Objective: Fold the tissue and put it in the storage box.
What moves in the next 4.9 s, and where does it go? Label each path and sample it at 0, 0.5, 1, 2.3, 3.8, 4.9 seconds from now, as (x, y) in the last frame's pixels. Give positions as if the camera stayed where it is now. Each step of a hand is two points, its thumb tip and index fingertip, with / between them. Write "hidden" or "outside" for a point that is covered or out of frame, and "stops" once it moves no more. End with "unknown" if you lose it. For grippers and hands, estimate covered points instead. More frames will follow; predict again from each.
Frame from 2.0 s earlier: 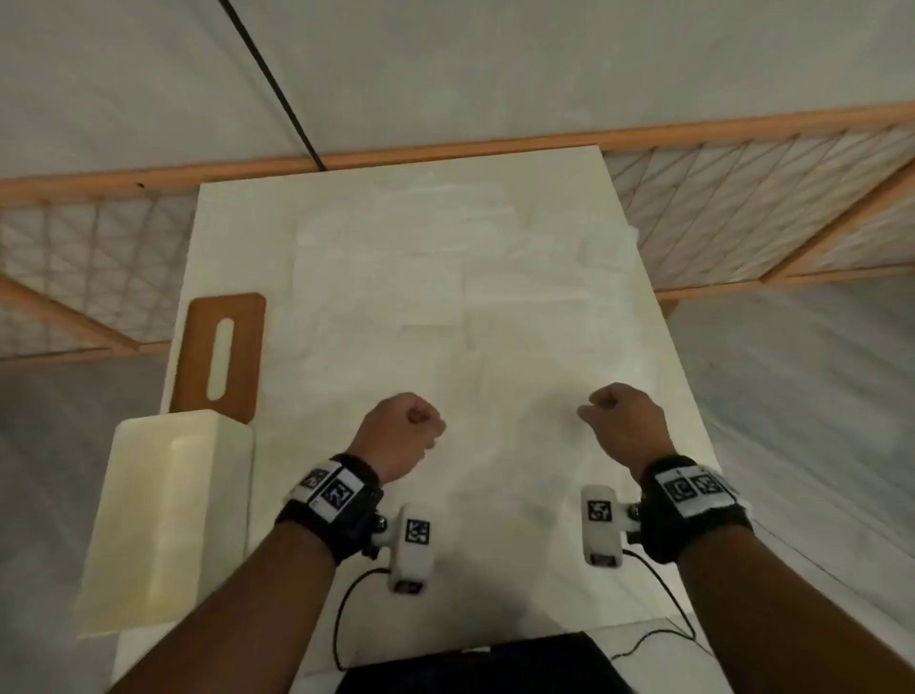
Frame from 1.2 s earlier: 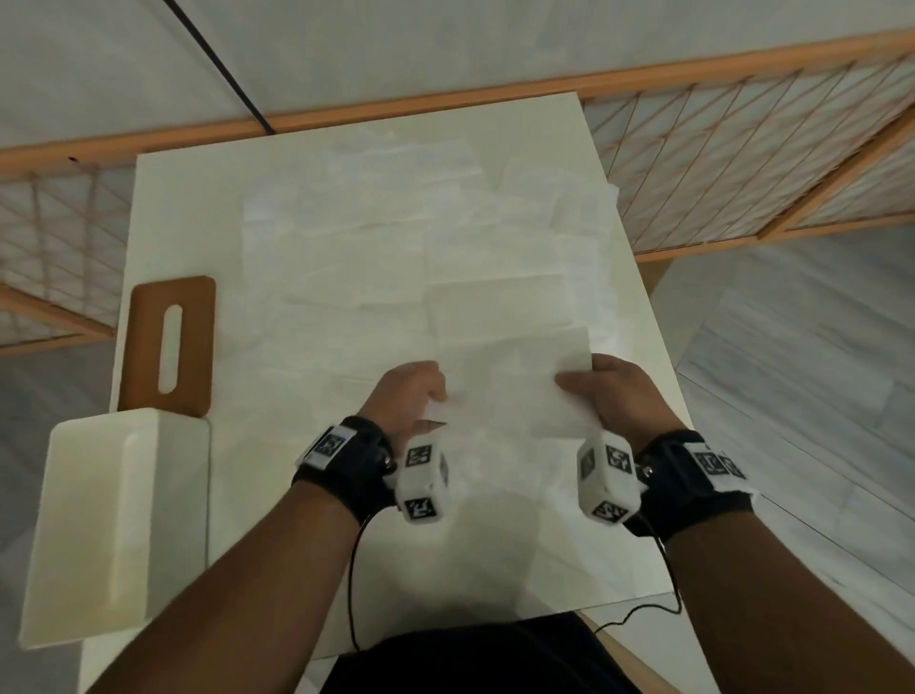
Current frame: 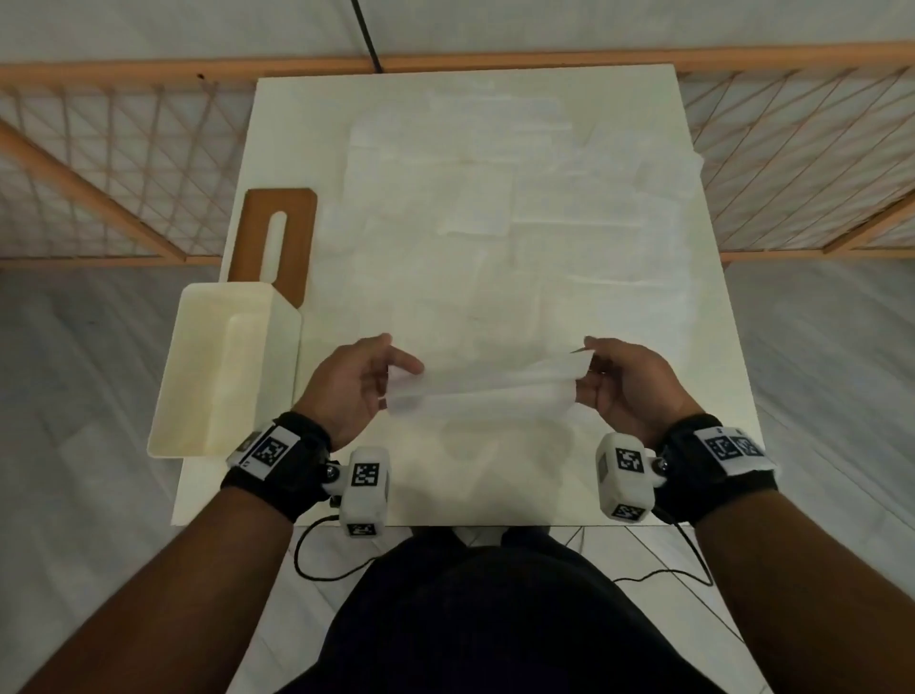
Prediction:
white tissue sheet: (489, 386) (478, 420) (474, 451) (468, 441) hidden hidden
white tissue sheet: hidden (424, 268) (424, 268) (435, 264) (485, 435) (476, 456)
left hand: (396, 343)/(419, 371) (409, 398)/(412, 389) (406, 417)/(407, 423) (387, 248)/(369, 220) (418, 408)/(413, 410) (411, 320)/(392, 301)
right hand: (580, 351)/(565, 364) (540, 409)/(538, 384) (538, 423)/(533, 417) (488, 318)/(509, 293) (540, 410)/(543, 400) (535, 391)/(545, 387)

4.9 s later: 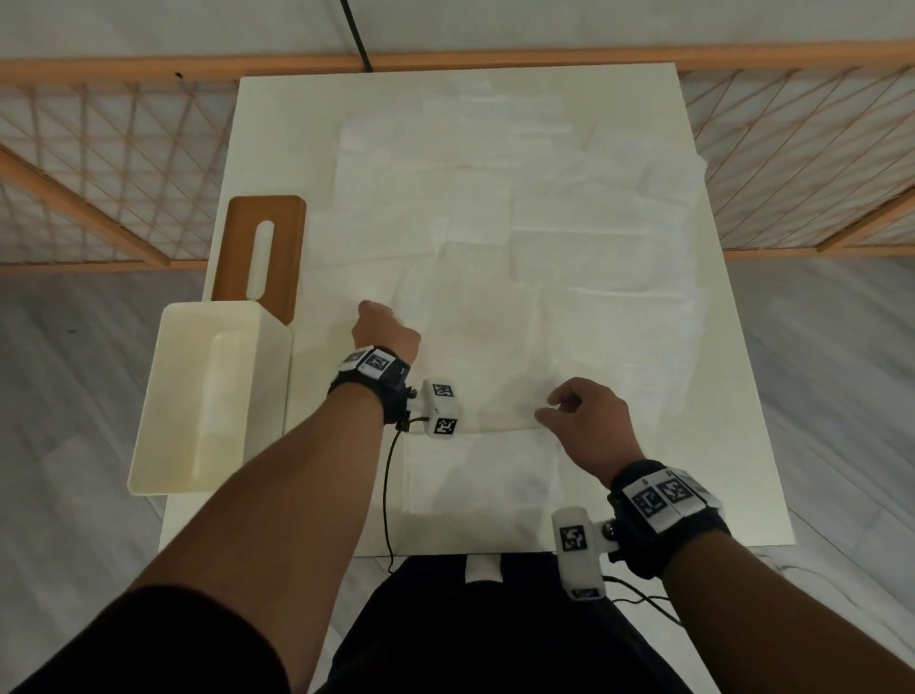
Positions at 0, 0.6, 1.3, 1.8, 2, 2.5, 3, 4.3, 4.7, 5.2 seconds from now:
white tissue sheet: (465, 369) (421, 337) (474, 382) (476, 428) (486, 464) (478, 471) stops
white tissue sheet: hidden hidden hidden hidden (486, 343) (486, 343) (486, 343) (491, 341) (475, 345) (376, 267)
left hand: (408, 334)/(387, 315) (388, 359)/(384, 324) (381, 371)/(396, 352) (398, 422)/(402, 412) (404, 444)/(408, 435) (415, 448)/(410, 434) (411, 449)/(408, 440) (461, 312)/(442, 313) (425, 294)/(414, 286) (337, 236)/(348, 189)
right hand: (541, 410)/(551, 406) (482, 337)/(474, 357) (546, 364)/(530, 345) (545, 408)/(543, 398) (551, 445)/(550, 422) (549, 445)/(539, 443) (551, 452)/(553, 446) (501, 402)/(505, 361) (510, 396)/(525, 344) (505, 385)/(511, 368)

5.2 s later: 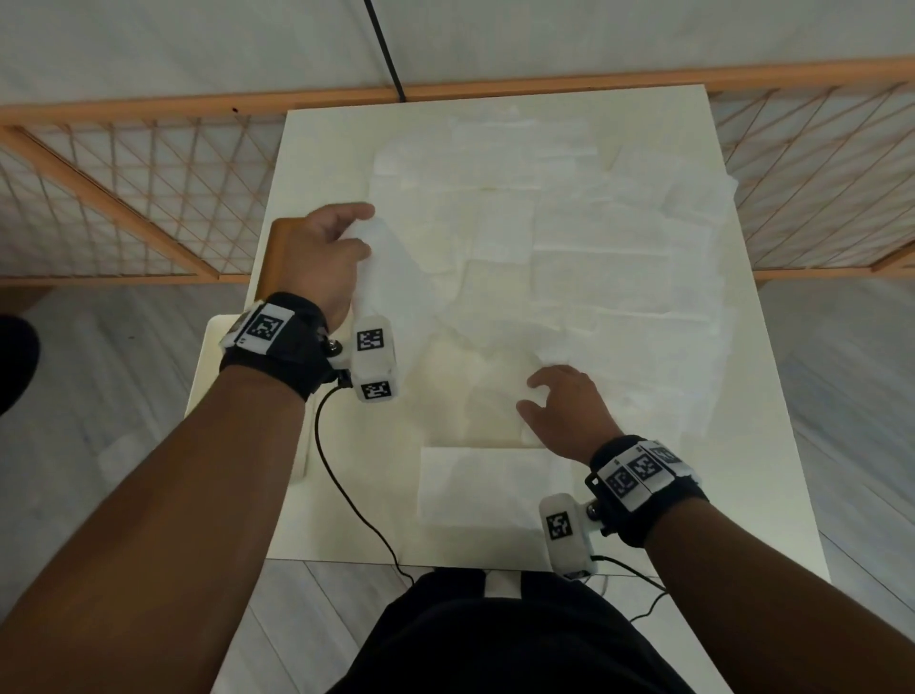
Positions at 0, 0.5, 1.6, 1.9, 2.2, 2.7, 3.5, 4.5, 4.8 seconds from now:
white tissue sheet: (397, 286) (446, 272) (449, 331) (451, 327) (429, 292) (428, 340) (479, 399) (482, 489) (483, 491)
left hand: (363, 257)/(374, 214) (388, 291)/(383, 267) (378, 295)/(385, 289) (386, 292)/(393, 278) (391, 281)/(414, 266) (365, 343)/(366, 315) (390, 351)/(407, 364) (425, 472)/(430, 450) (419, 469)/(430, 444)
right hand: (521, 401)/(528, 386) (540, 387)/(541, 380) (539, 379)/(541, 388) (529, 377)/(535, 386) (519, 326)/(509, 347) (493, 332)/(486, 321) (582, 356)/(566, 359) (550, 471)/(548, 456) (556, 479)/(551, 453)

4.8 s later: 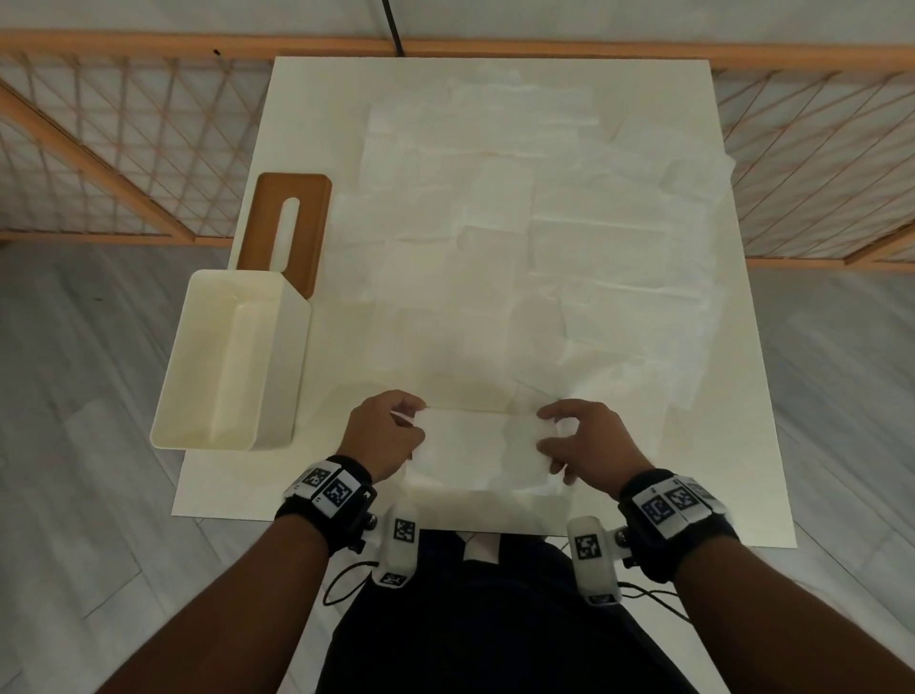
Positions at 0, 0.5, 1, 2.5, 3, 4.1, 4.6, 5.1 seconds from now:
white tissue sheet: hidden (418, 350) (429, 347) (491, 337) (504, 406) (486, 448) (492, 466) (492, 466)
white tissue sheet: hidden hidden hidden hidden hidden (562, 378) (530, 285) (534, 341)
left hand: (411, 434)/(422, 410) (408, 425)/(413, 408) (393, 330)/(392, 335) (402, 332)/(426, 319) (433, 367)/(435, 368) (422, 439)/(423, 428) (464, 384)/(454, 355) (500, 332)/(488, 300)
right hand: (547, 446)/(543, 421) (543, 450)/(539, 423) (524, 383)/(532, 379) (559, 331)/(544, 318) (584, 344)/(558, 359) (542, 411)/(551, 387) (590, 293)/(597, 299) (611, 320)/(628, 303)

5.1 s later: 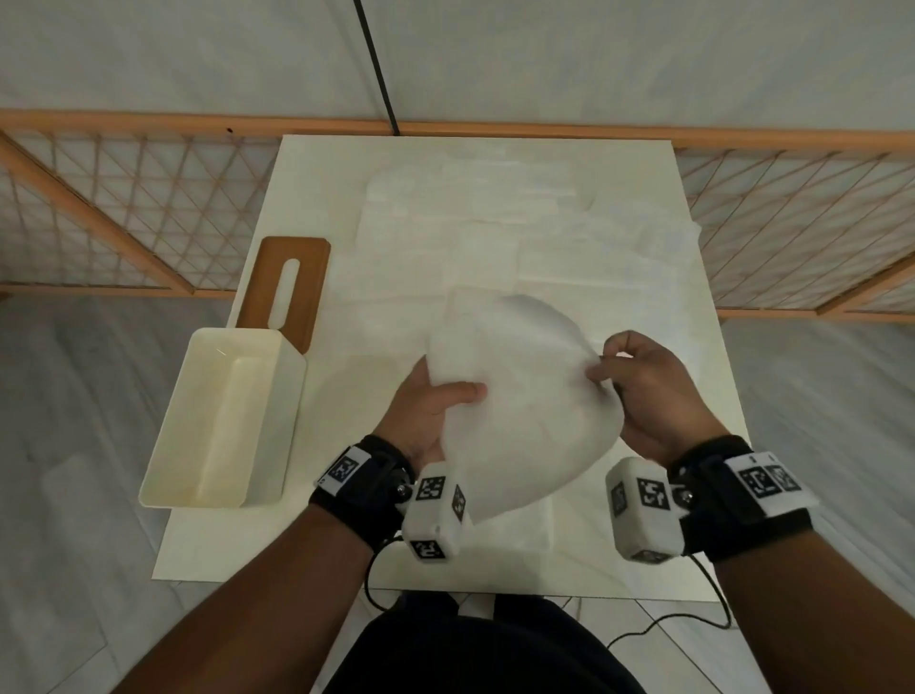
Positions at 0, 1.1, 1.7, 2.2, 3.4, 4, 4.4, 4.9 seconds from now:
white tissue sheet: (518, 401) (473, 423) (481, 478) (471, 506) stops
white tissue sheet: hidden hidden hidden (468, 400) (458, 358) (438, 330) (466, 386) (477, 432)
left hand: (487, 390)/(476, 357) (412, 429)/(415, 382) (410, 425)/(411, 445) (419, 460)/(403, 470) (425, 276)/(430, 279) (337, 329)/(367, 317) (395, 366)/(407, 345) (395, 398)/(406, 405)
right hand: (592, 378)/(606, 363) (539, 412)/(537, 380) (546, 453)/(549, 449) (530, 477)/(531, 473) (523, 391)/(516, 420) (521, 324)/(511, 307) (538, 375)/(522, 350) (589, 367)/(557, 400)

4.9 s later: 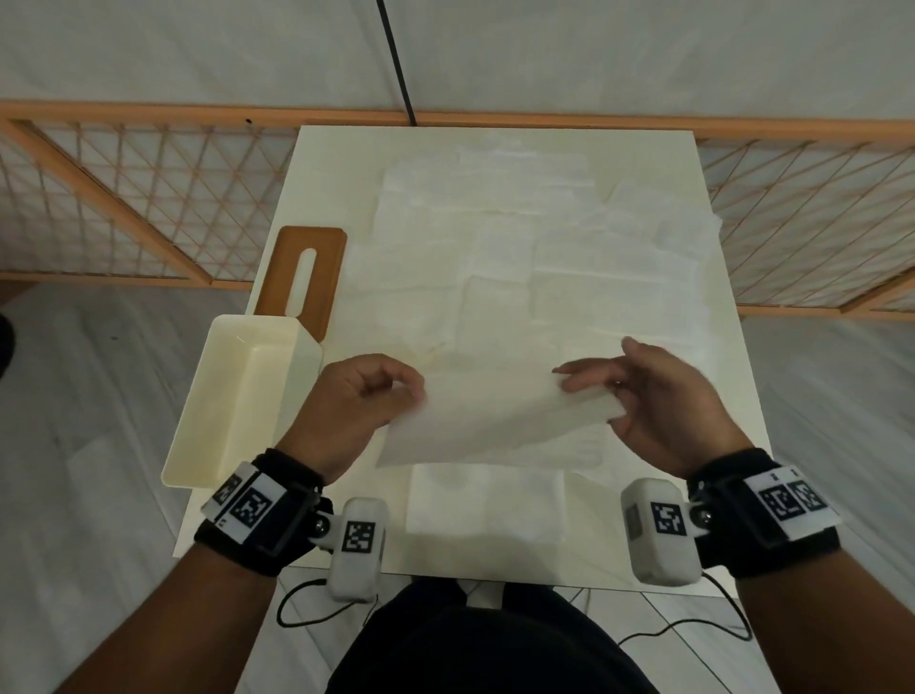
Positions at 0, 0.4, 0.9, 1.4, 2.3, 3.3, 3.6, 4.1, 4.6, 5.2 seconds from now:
white tissue sheet: (493, 419) (488, 502) (480, 494) (487, 494) (498, 513) (498, 513) (498, 513) (498, 513) (498, 513) hidden
white tissue sheet: hidden (593, 431) (593, 431) (595, 432) (514, 382) (511, 406) (513, 398) (502, 380) (494, 436) (482, 495)
left hand: (411, 385)/(422, 392) (424, 500)/(428, 475) (421, 479)/(422, 469) (437, 481)/(444, 466) (507, 330)/(498, 319) (440, 359)/(450, 370) (433, 397)/(449, 385) (410, 369)/(430, 357) (421, 419)/(424, 403) (427, 485)/(428, 470)
right hand: (606, 357)/(573, 389) (552, 496)/(545, 478) (545, 491)/(536, 474) (602, 452)/(597, 461) (524, 422)/(513, 420) (538, 380)/(565, 383) (579, 369)/(565, 360) (569, 370)/(557, 352) (567, 429)/(570, 407) (545, 487)/(540, 457)

